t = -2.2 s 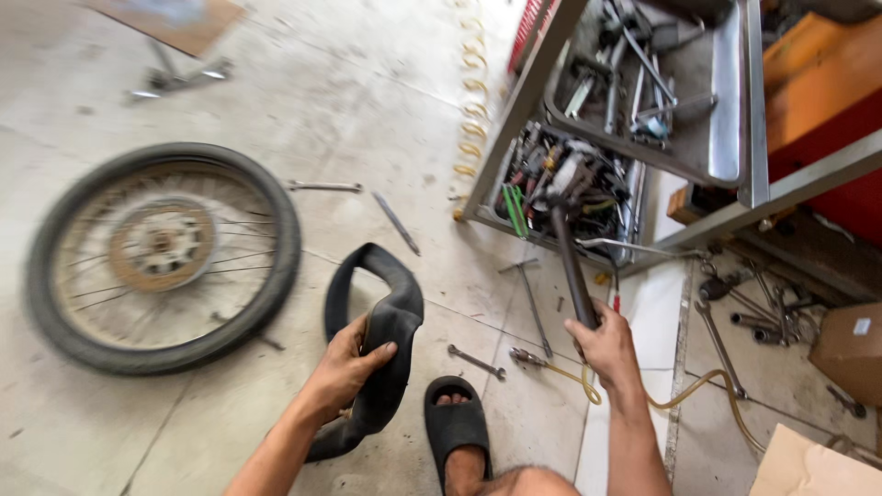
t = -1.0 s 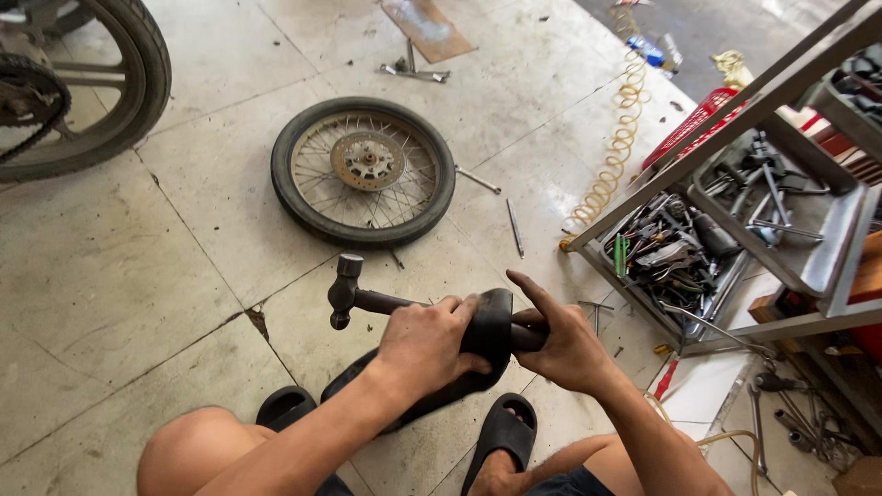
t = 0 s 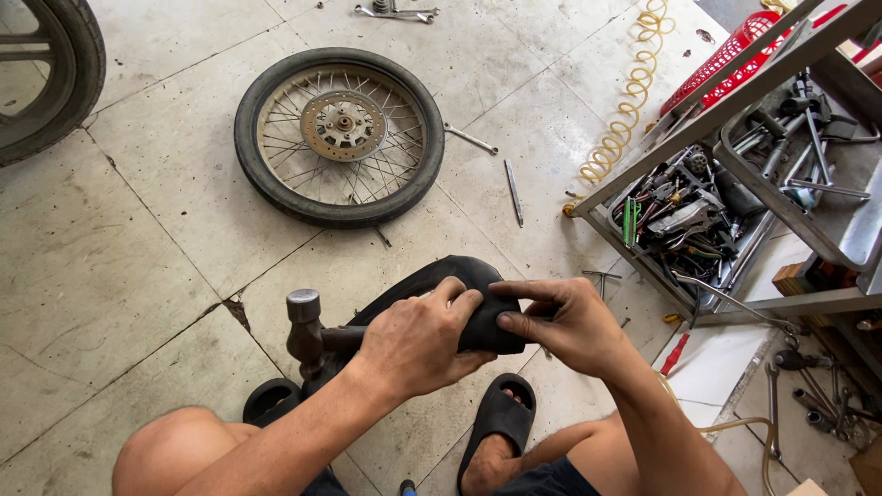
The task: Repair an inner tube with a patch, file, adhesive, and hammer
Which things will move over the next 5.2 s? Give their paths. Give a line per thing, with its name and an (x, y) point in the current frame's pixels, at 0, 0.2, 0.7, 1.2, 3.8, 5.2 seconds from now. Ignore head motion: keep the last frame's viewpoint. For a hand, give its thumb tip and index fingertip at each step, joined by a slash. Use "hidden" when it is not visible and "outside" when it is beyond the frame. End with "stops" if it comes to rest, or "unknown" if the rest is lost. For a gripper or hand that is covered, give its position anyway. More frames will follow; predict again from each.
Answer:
black rubber inner tube: (462, 296) (460, 291) (415, 277) (462, 318) (480, 335) (417, 343)
ball-peen hammer: (347, 339) (338, 335) (339, 328) (419, 251) (412, 319) (345, 315)
left hand: (483, 355)/(478, 301) (475, 352)/(482, 302) (443, 316)/(447, 315) (491, 349)/(441, 283) (488, 329)/(466, 331) (441, 270)/(413, 283)
right hand: (501, 322)/(492, 289) (498, 323)/(487, 295) (487, 324)/(488, 304) (500, 311)/(506, 296) (637, 263)/(645, 261) (491, 322)/(485, 282)

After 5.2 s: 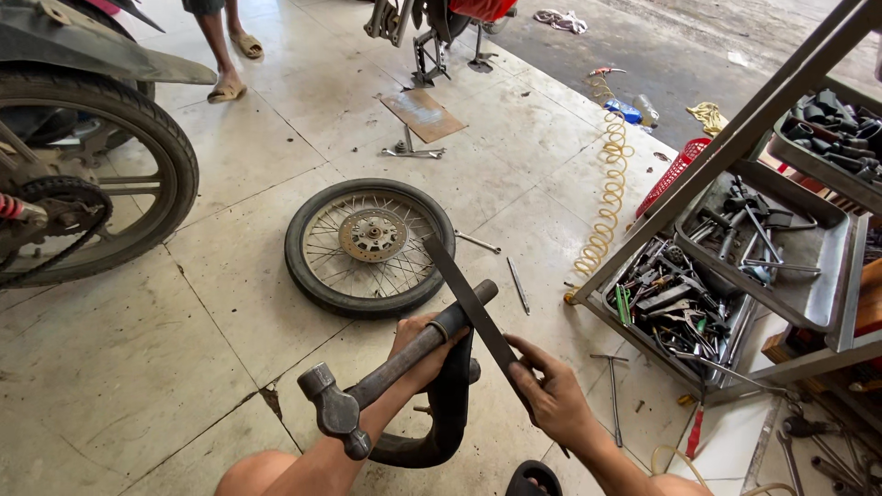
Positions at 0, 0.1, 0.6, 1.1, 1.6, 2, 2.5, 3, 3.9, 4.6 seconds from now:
black rubber inner tube: (449, 393) (452, 393) (464, 389) (466, 388) (469, 381) (467, 383) (463, 386) (464, 387) (453, 370) (449, 363)
ball-peen hammer: (390, 369) (393, 368) (407, 363) (408, 367) (416, 377) (418, 376) (416, 373) (416, 371) (407, 357) (409, 358)
flat metal file: (482, 322) (484, 321) (488, 315) (475, 324) (498, 289) (475, 316) (475, 312) (464, 318) (451, 304) (450, 284)
left hand: (466, 329)/(444, 342) (469, 329)/(451, 343) (483, 325)/(464, 339) (473, 331)/(463, 341) (482, 326)/(465, 337) (476, 328)/(458, 336) (469, 327)/(461, 336) (455, 332)/(451, 340) (446, 319)/(445, 318) (443, 314)/(448, 312)
right hand: (510, 366)/(502, 336) (497, 382)/(493, 349) (499, 357)/(498, 316) (496, 375)/(491, 333) (517, 345)/(518, 303) (497, 375)/(499, 329) (491, 364)/(493, 321) (482, 373)/(483, 329) (470, 348)/(465, 317) (466, 329)/(464, 300)

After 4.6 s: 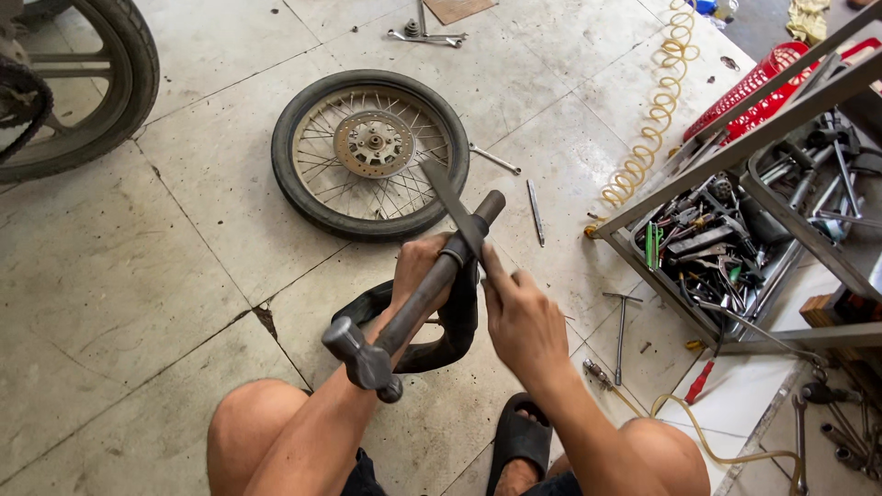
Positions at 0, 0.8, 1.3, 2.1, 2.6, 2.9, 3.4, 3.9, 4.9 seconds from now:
ball-peen hammer: (413, 306) (425, 311) (422, 310) (401, 302) (408, 299) (397, 299) (390, 292) (395, 300) (399, 293)
flat metal file: (467, 227) (461, 232) (463, 231) (441, 242) (453, 208) (444, 206) (438, 236) (448, 218) (438, 231)
left hand: (455, 257)/(462, 255) (449, 251)/(454, 245) (459, 257)/(463, 256) (446, 249)/(451, 255) (446, 251)/(446, 240) (445, 246)/(445, 239) (441, 246)/(445, 254) (450, 253)/(445, 248) (461, 229)/(448, 253)
right hand: (484, 284)/(484, 248) (479, 287)/(474, 248) (478, 283)/(475, 247) (464, 305)/(456, 263) (464, 265)/(465, 229) (461, 267)/(460, 226) (469, 295)/(462, 257) (465, 281)/(465, 241) (459, 301)/(463, 249)

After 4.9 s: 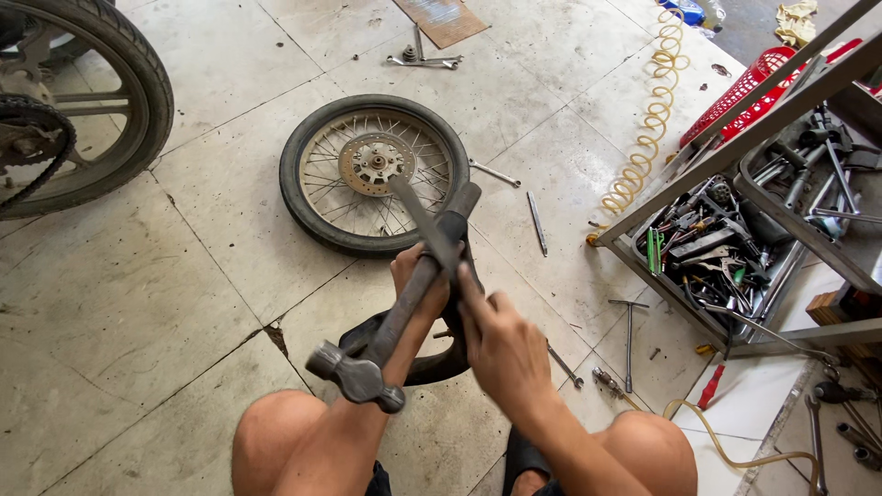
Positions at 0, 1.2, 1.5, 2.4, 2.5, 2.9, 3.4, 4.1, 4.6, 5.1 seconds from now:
ball-peen hammer: (404, 306) (399, 306) (401, 310) (438, 320) (427, 318) (422, 311) (415, 312) (405, 306) stops
flat metal file: (440, 244) (444, 227) (449, 213) (467, 227) (457, 251) (457, 250) (463, 240) (441, 254) (458, 223) (458, 219)
left hand: (461, 243)/(450, 266) (453, 257)/(444, 264) (456, 258)/(449, 258) (446, 255)/(455, 264) (434, 253)/(442, 265) (430, 254)/(444, 255) (435, 254)/(448, 254) (443, 266)/(445, 271) (448, 262)/(455, 262) (455, 264)/(456, 267)
right hand: (462, 311)/(463, 261) (461, 291)/(461, 249) (465, 274)/(465, 236) (485, 273)/(481, 240) (482, 303)/(473, 265) (480, 295)/(476, 262) (482, 290)/(476, 256) (467, 310)/(459, 274) (471, 279)/(469, 241) (477, 276)/(476, 239)

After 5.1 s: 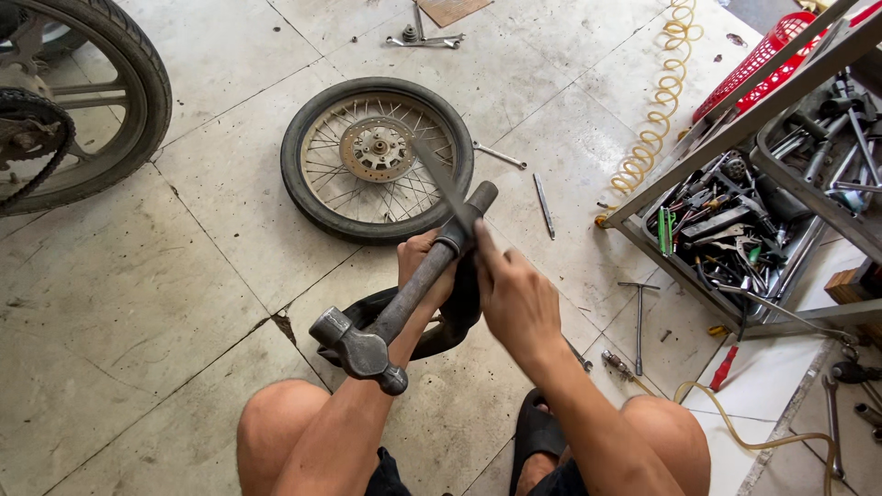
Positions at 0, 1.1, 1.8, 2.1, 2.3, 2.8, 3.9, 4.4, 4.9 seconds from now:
black rubber inner tube: (460, 306) (458, 327) (469, 360) (471, 370) (478, 371) (489, 347) (474, 361) (484, 356) (489, 354)
ball-peen hammer: (408, 298) (409, 329) (424, 368) (428, 359) (428, 359) (438, 356) (415, 355) (416, 353) (418, 348)
flat metal file: (456, 203) (546, 172) (564, 247) (544, 232) (550, 229) (555, 234) (577, 235) (483, 270) (483, 270)
left hand: (456, 249)/(457, 253) (471, 267)/(462, 272) (482, 330)/(490, 337) (503, 330)/(464, 340) (505, 331)/(464, 342) (509, 325)/(518, 284) (493, 295)/(489, 296) (496, 283)/(486, 306) (493, 278)/(500, 312)
right hand: (477, 260)/(476, 222) (547, 225)/(556, 192) (536, 285)/(540, 293) (501, 322)/(506, 296) (505, 322)/(520, 296) (515, 314)/(523, 294) (566, 287)/(544, 292) (510, 307)/(517, 258) (513, 239)/(533, 268)

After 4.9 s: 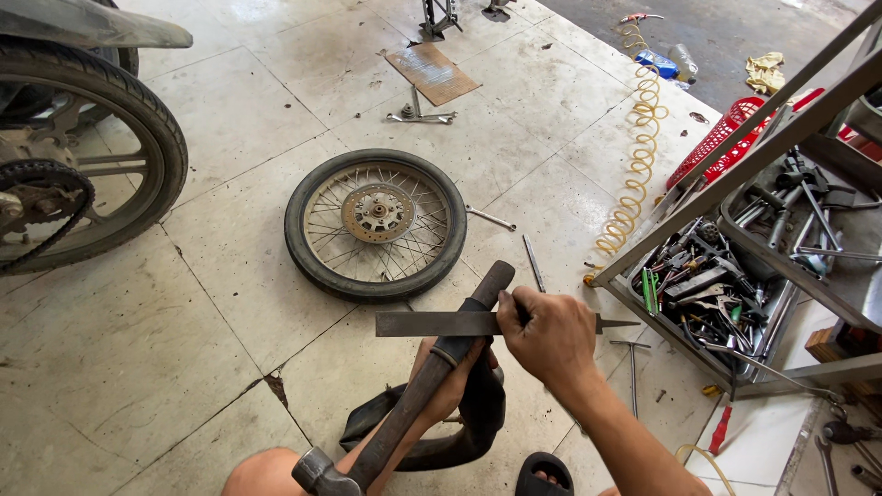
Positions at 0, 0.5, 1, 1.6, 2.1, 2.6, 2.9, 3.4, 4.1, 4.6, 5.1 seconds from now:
black rubber inner tube: (481, 406) (475, 413) (473, 382) (465, 380) (463, 376) (466, 373) (466, 368) (464, 369) (466, 369) (461, 376) (449, 370)
ball-peen hammer: (413, 400) (408, 397) (406, 384) (403, 375) (417, 367) (421, 362) (424, 357) (426, 359) (433, 365) (417, 362) (424, 367)
flat metal file: (475, 324) (453, 341) (457, 304) (446, 297) (437, 302) (449, 271) (448, 269) (447, 295) (453, 283) (449, 294) (457, 281)
left hand: (484, 331)/(491, 365) (475, 341)/(476, 353) (464, 311)/(440, 342) (456, 309)/(440, 334) (451, 306)/(446, 336) (461, 297)/(443, 324) (453, 294)/(454, 321) (458, 301)/(447, 328) (449, 313)/(439, 328) (451, 306)/(448, 311) (445, 306)/(457, 272)
right hand: (503, 295)/(522, 322) (483, 307)/(504, 338) (491, 334)/(490, 290) (474, 356)/(464, 306) (468, 357)/(455, 308) (468, 325)/(461, 277) (474, 313)/(457, 278) (474, 341)/(458, 307) (474, 328)/(467, 286) (476, 350)/(465, 301) (480, 326)/(468, 284)

